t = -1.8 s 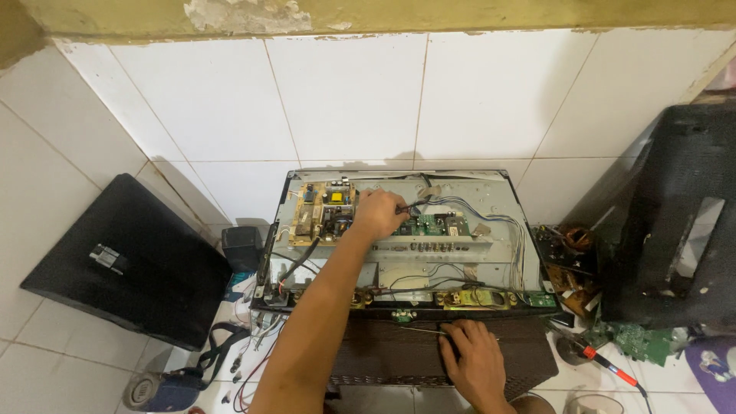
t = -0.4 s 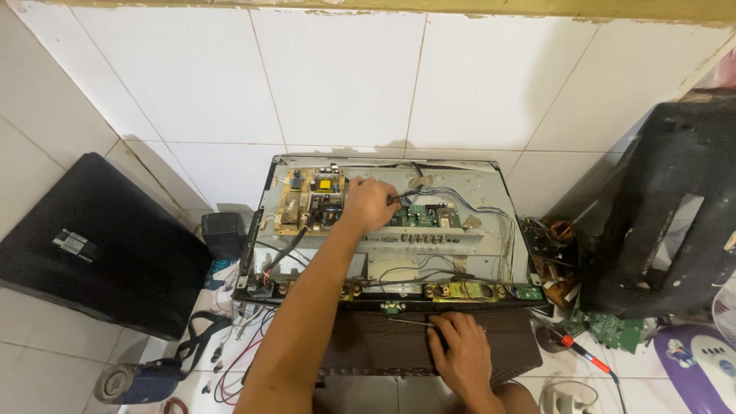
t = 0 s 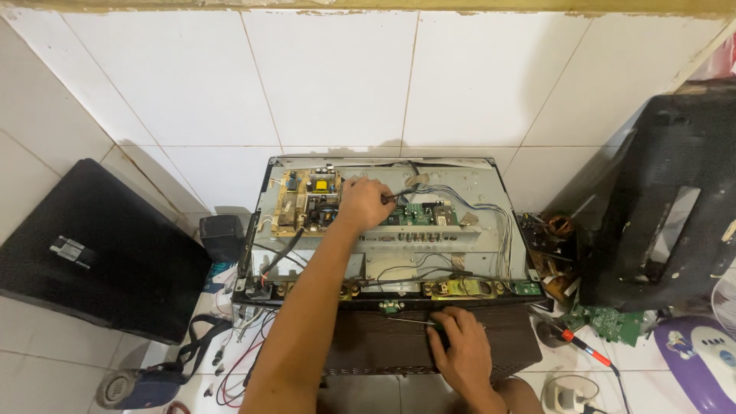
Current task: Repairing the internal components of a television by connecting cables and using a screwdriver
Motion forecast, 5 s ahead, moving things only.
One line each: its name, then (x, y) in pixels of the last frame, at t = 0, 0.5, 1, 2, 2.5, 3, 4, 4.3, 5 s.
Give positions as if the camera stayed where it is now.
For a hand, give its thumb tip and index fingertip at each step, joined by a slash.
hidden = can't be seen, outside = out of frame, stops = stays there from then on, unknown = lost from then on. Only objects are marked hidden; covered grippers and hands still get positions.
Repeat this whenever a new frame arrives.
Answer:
right hand: (430, 329)/(435, 317) (428, 227)/(430, 218) (408, 207)/(408, 202) (408, 205)/(405, 201) (413, 208)/(407, 205) (409, 208)/(406, 203) (410, 207)/(407, 203) (409, 207)/(407, 204) (416, 207)/(407, 208)

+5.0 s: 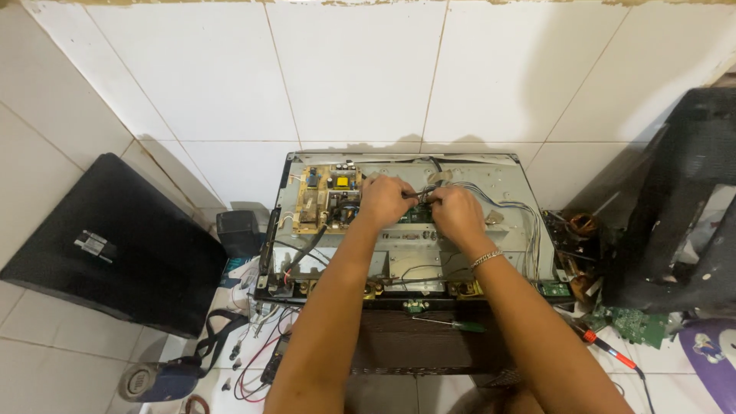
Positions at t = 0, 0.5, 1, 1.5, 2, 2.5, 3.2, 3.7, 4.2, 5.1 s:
left hand: (415, 200)/(414, 197) (415, 199)/(414, 197) (414, 197)/(412, 196) (414, 197)/(412, 196) (412, 198)/(415, 194) (416, 200)/(413, 197) (417, 197)/(417, 196) (415, 200)/(414, 200) (399, 191)/(411, 181) (376, 205)/(371, 202)

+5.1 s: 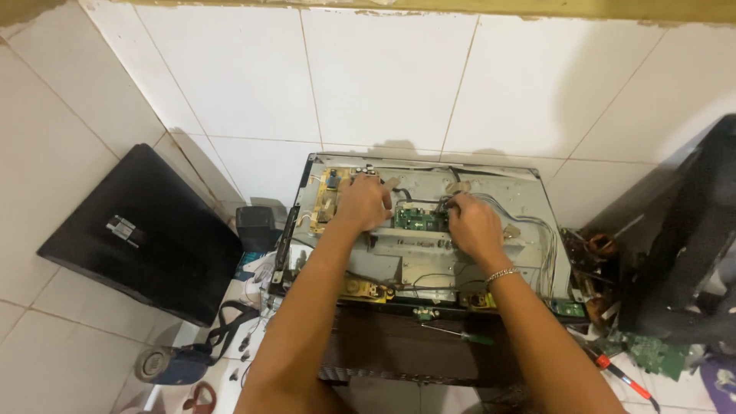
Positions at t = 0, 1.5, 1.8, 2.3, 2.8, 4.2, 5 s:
long screwdriver with brown handle: hidden hidden hidden hidden (667, 397) (605, 340) (468, 346)
left hand: (394, 214)/(390, 210) (416, 330)/(417, 326) (419, 330)/(419, 326) (420, 328)/(420, 325) (421, 325)/(423, 317) (446, 236)/(455, 234) (361, 328)/(372, 318)
right hand: (454, 213)/(448, 212) (576, 353)/(572, 344) (558, 377)/(552, 366) (515, 356)/(518, 353) (697, 412)/outside outside (518, 374)/(510, 349)

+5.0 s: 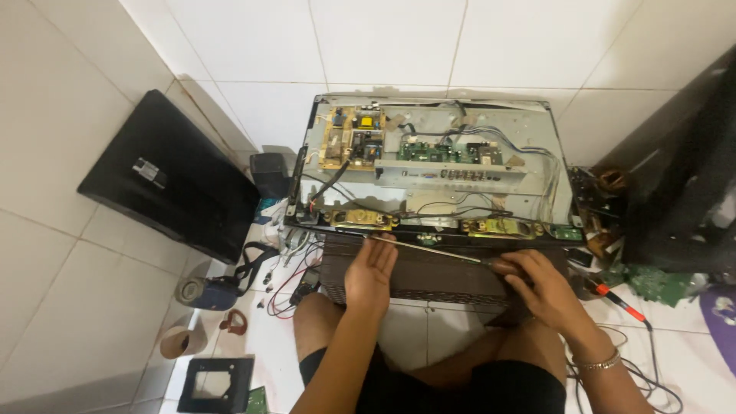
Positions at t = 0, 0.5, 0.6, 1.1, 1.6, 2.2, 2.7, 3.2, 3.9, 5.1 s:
open television chassis with circuit boards: (432, 170) (432, 170) (432, 170) (432, 170) (429, 170) (423, 145) (435, 52) (434, 54) (435, 46) (444, 52)
long screwdriver with brown handle: (466, 260) (453, 263) (452, 262) (448, 264) (443, 259) stops
left hand: (366, 241)/(377, 235) (345, 278)/(350, 267) (314, 266)/(319, 255) (265, 239)/(267, 233) (288, 162)/(279, 173) (312, 122)/(287, 148) (309, 65)/(286, 80) (309, 64)/(286, 81) (308, 67)/(283, 81) (287, 130)/(271, 125)
right hand: (508, 277)/(502, 256) (499, 277)/(495, 258) (498, 278)/(496, 257) (500, 283)/(502, 254) (575, 184)/(596, 176) (556, 145)/(565, 155) (587, 66)/(600, 62) (595, 66)/(607, 66) (589, 65)/(614, 60) (479, 256)/(477, 224)

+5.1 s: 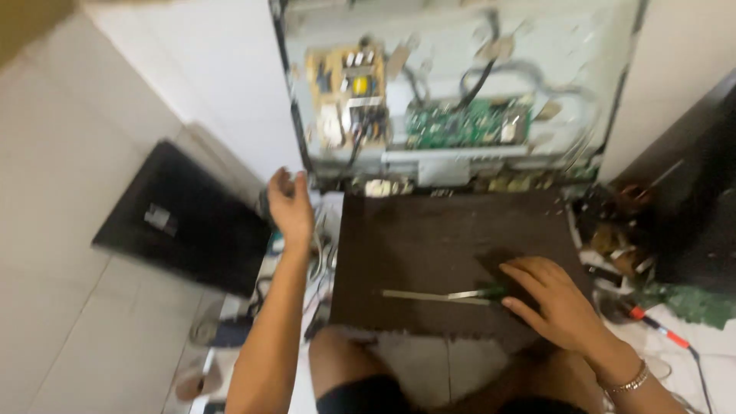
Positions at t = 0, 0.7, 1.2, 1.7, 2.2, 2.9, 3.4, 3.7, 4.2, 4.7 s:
long screwdriver with brown handle: (474, 300) (467, 295) (471, 269) (491, 274) (508, 269) (485, 212) (482, 194) (478, 190) (468, 184) (463, 187)
left hand: (298, 175)/(283, 170) (376, 286)/(378, 284) (378, 227)/(381, 223) (412, 193)/(419, 194) (423, 181)/(431, 181) (424, 155)/(424, 148) (427, 153)/(428, 148) (429, 152)/(429, 148) (431, 164)/(435, 163) (427, 152)/(431, 164)
right hand: (506, 302)/(502, 266) (497, 309)/(498, 291) (495, 289)/(492, 271) (511, 279)/(485, 270) (473, 259)/(468, 246) (438, 205)/(434, 197) (426, 187)/(424, 181) (423, 184)/(421, 177) (413, 182)/(424, 178) (408, 172)/(418, 181)

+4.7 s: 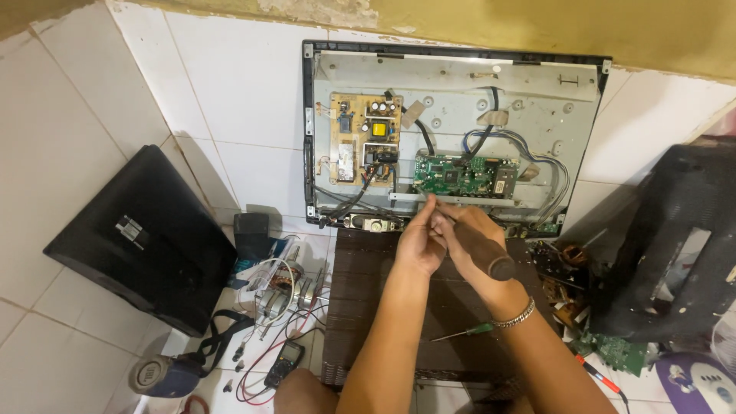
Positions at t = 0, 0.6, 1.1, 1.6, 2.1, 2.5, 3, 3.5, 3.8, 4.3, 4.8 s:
long screwdriver with brown handle: (459, 230) (453, 225) (464, 224) (455, 212) (462, 212) (481, 246) (496, 315) (566, 351) (550, 314) hidden hidden
left hand: (433, 196)/(435, 207) (429, 196)/(435, 196) (432, 188)/(441, 193) (431, 190)/(441, 186) (431, 188)/(443, 193) (440, 194)/(459, 208) (470, 256)/(474, 261) (386, 285)/(383, 280) (391, 285)/(387, 280) (397, 281)/(392, 276) (366, 268)/(364, 267)
right hand: (434, 209)/(438, 218) (436, 209)/(436, 207) (435, 208)/(439, 204) (431, 205)/(437, 195) (433, 201)/(434, 198) (453, 224)/(446, 222) (518, 360)/(490, 328) (566, 366)/(567, 368) (550, 335)/(546, 334) (518, 350)/(522, 346) (528, 358)/(534, 352)

